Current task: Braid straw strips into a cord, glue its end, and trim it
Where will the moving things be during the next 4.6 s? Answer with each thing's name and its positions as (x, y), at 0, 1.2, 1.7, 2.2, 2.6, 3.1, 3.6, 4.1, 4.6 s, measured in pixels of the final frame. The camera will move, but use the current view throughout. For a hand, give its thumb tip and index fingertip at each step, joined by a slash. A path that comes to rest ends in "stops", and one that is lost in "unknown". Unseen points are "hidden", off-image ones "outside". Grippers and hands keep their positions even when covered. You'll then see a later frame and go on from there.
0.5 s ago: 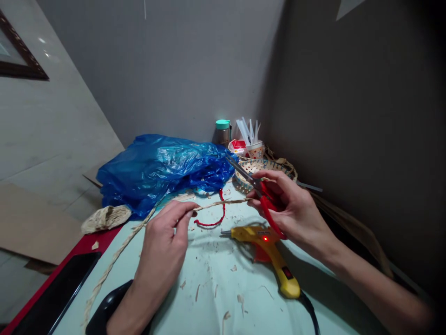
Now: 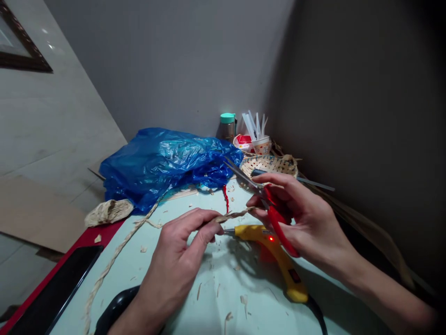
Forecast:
red-handled scissors: (263, 193) (246, 218) (246, 221) (247, 220) (245, 221) (270, 198) (278, 184) (287, 174) (289, 177)
braided straw cord: (223, 219) (212, 208) (213, 207) (216, 208) (215, 208) (219, 213) (226, 220) (229, 228) (238, 227)
left hand: (218, 221)/(227, 226) (209, 218)/(214, 210) (210, 216)/(217, 216) (212, 218)/(221, 230) (215, 219)/(222, 237) (217, 218)/(221, 218) (223, 223)/(225, 220) (219, 231)/(234, 232) (228, 234)/(239, 233)
right hand: (255, 214)/(254, 183) (257, 234)/(240, 211) (256, 235)/(244, 205) (257, 232)/(245, 204) (257, 229)/(241, 207) (257, 206)/(253, 195) (259, 196)/(260, 185) (269, 183)/(271, 175) (267, 189)/(271, 179)

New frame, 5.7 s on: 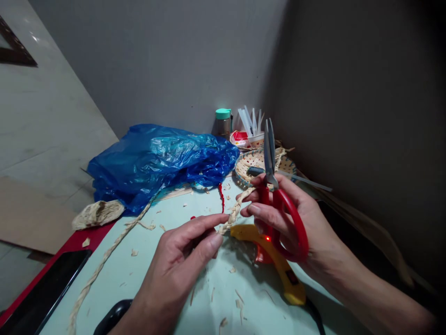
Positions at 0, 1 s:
red-handled scissors: (271, 183) (236, 223)
braided straw cord: (229, 223) (199, 206)
left hand: (223, 232)/(229, 219) (209, 219)/(215, 220)
right hand: (248, 204)/(255, 184) (251, 234)/(237, 210)

